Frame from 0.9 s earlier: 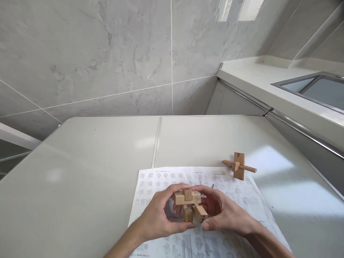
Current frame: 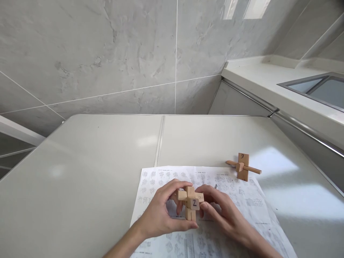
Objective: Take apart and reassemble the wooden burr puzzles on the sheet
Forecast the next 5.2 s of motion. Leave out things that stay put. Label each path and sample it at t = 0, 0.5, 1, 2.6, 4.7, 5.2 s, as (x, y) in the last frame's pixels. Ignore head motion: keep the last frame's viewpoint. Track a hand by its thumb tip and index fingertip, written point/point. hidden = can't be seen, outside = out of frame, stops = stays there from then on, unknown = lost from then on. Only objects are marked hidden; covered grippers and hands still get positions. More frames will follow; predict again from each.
pale wooden burr bar with rounded neck: (190, 204) (193, 208) (213, 167) (226, 163) stops
pale notched wooden burr bar: (194, 204) (196, 212) (216, 167) (224, 162) stops
pale notched wooden burr bar: (190, 196) (190, 205) (213, 167) (227, 163) stops
left hand: (201, 232)/(195, 188) (199, 234)/(199, 193) (189, 194)/(186, 178) (188, 191)/(189, 187) stops
right hand: (201, 202)/(195, 202) (201, 202)/(205, 220) (214, 173)/(210, 185) unknown

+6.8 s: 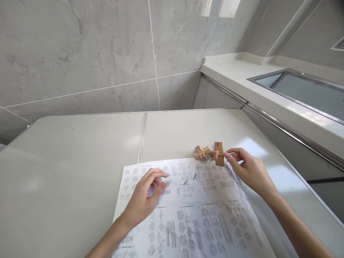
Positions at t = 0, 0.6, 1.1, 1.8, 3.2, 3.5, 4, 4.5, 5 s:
flat brown notched wooden piece marked 3: (219, 153) (220, 153) (164, 191) (167, 190) (169, 193) (168, 198) (169, 199) (170, 208) (157, 186)
flat brown notched wooden piece marked 1: (216, 155) (217, 161) (163, 203) (165, 196) (165, 196) (164, 190) (164, 187) (163, 190) (173, 185)
flat brown slotted wooden piece marked 2: (221, 154) (220, 156) (163, 195) (166, 193) (166, 193) (166, 193) (168, 190) (169, 197) (157, 177)
left hand: (165, 182)/(169, 179) (165, 184)/(169, 181) (170, 231)/(164, 170) (175, 221)/(166, 172) (174, 219)/(172, 175) (175, 223)/(170, 173) (174, 227)/(169, 174) (176, 234)/(172, 175) (164, 201)/(159, 166)
right hand: (225, 154)/(227, 154) (227, 164)/(229, 157) (175, 193)/(176, 191) (178, 195)/(176, 187) (176, 188)/(178, 191) (181, 193)/(179, 192) (182, 190)/(177, 188) (173, 212)/(171, 181) (178, 199)/(179, 168)

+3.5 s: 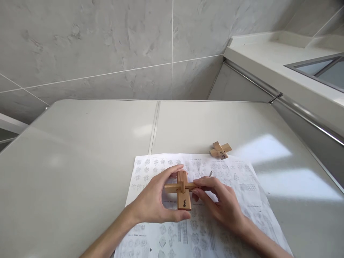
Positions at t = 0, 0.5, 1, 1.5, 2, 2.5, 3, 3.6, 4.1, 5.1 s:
flat brown notched wooden piece marked 3: (183, 193) (184, 194) (186, 205) (172, 179) (177, 178) (182, 189) (190, 206) (195, 206) (188, 203) (180, 202)
flat brown notched wooden piece marked 1: (183, 186) (184, 183) (186, 189) (197, 183) (190, 181) stops
flat brown slotted wooden piece marked 2: (181, 187) (183, 185) (185, 193) (172, 170) (174, 170) (179, 179) (187, 184) (189, 180) stops
left hand: (189, 220)/(184, 167) (188, 223)/(184, 168) (192, 233)/(188, 169) (179, 196)/(172, 158) (185, 196)/(173, 158) (190, 213)/(178, 163) (197, 244)/(188, 173) (182, 184)/(189, 179) (179, 179)/(183, 184) (187, 188)/(175, 162)
right hand: (197, 189)/(195, 188) (198, 185)/(193, 184) (187, 207)/(189, 177) (192, 194)/(196, 163) (184, 194)/(186, 165) (197, 181)/(193, 173) (200, 180)/(199, 185) (202, 180)/(201, 184) (197, 180)/(196, 185) (200, 182)/(200, 186)

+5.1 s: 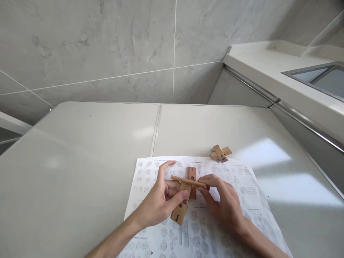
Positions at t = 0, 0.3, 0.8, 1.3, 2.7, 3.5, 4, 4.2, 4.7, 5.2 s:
flat brown notched wooden piece marked 3: (182, 204) (191, 207) (175, 185) (175, 184) (153, 166) (142, 168) stops
flat brown notched wooden piece marked 1: (192, 182) (192, 182) (192, 182) (192, 182) (158, 163) (150, 163) stops
flat brown slotted wooden piece marked 2: (189, 181) (197, 168) (210, 189) (200, 190) (162, 158) (157, 157) stops
pale wooden burr bar with rounded neck: (220, 153) (220, 153) (220, 153) (220, 153) (220, 153) (221, 151) (217, 153) (201, 169) (189, 194) (187, 205)
pale notched wooden burr bar: (220, 153) (220, 153) (220, 153) (220, 153) (220, 153) (220, 150) (217, 152) (202, 170) (188, 193) (181, 202)
pale notched wooden burr bar: (222, 153) (222, 153) (222, 153) (222, 153) (222, 153) (222, 151) (218, 153) (204, 170) (190, 197) (194, 203)
left hand: (189, 189)/(176, 164) (194, 198)/(181, 168) (177, 179)/(174, 164) (187, 192)/(184, 173) (165, 166)/(159, 148) (172, 176)/(175, 164) (173, 178)/(178, 167) (179, 183)/(180, 166) (198, 220)/(188, 174) (200, 235)/(191, 192)
right hand: (201, 184)/(202, 188) (206, 174)/(207, 177) (209, 167)/(219, 183) (203, 172)/(202, 175) (219, 166)/(223, 180) (223, 155)/(224, 147) (224, 155)/(221, 155) (212, 168)/(206, 168) (200, 199)/(197, 191) (199, 211)/(192, 207)

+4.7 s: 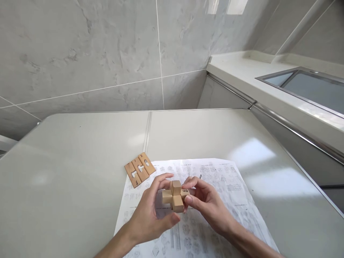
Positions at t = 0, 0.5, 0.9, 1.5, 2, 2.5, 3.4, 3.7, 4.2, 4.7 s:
pale wooden burr bar with rounded neck: (176, 196) (175, 207) (176, 216) (181, 211) (185, 197) (192, 199) hidden hidden hidden hidden
pale notched wooden burr bar: (175, 196) (169, 205) (171, 214) (173, 216) (178, 193) (169, 186) (173, 185) (174, 188) stops
pale notched wooden burr bar: (177, 199) (181, 204) (184, 214) (187, 210) (181, 190) (173, 186) (175, 187) (174, 190) stops
left hand: (183, 219)/(176, 177) (185, 233)/(179, 194) (187, 250)/(176, 207) (194, 239)/(182, 193) (179, 201)/(183, 182) (168, 186)/(168, 202) (173, 184)/(173, 194) (180, 196)/(176, 186) (184, 204)/(177, 181) (181, 198)/(174, 178)
right hand: (186, 199)/(184, 192) (183, 211)/(180, 208) (180, 227)/(183, 229) (180, 216)/(177, 205) (179, 211)/(173, 184) (178, 204)/(180, 197) (182, 195)/(177, 192) (181, 200)/(179, 198) (182, 200)/(180, 197) (183, 197)/(181, 196)

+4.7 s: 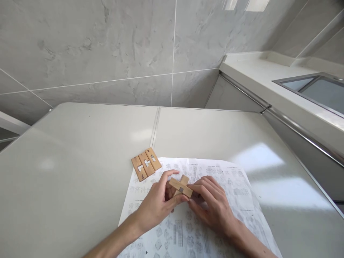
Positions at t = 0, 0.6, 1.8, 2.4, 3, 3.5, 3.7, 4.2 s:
pale wooden burr bar with rounded neck: hidden hidden (195, 190) (186, 192) (180, 186) (180, 188) (174, 188) hidden
pale notched wooden burr bar: (182, 186) (185, 184) (179, 183) (178, 191) (174, 190) (174, 190) hidden hidden
pale notched wooden burr bar: (181, 188) (186, 184) (199, 170) (195, 174) (194, 176) (186, 185) (179, 187) hidden
left hand: (187, 195)/(180, 175) (184, 191)/(179, 170) (180, 193)/(179, 174) (179, 207)/(183, 184) (184, 197)/(183, 174) (188, 201)/(184, 173) (186, 199)/(186, 176) (167, 183)/(176, 176)
right hand: (190, 194)/(188, 193) (191, 191)/(197, 200) (202, 177)/(207, 188) (198, 180)/(198, 189) (197, 183)/(203, 191) (191, 190)/(192, 194) (188, 194)/(183, 194) (191, 188)/(185, 188)

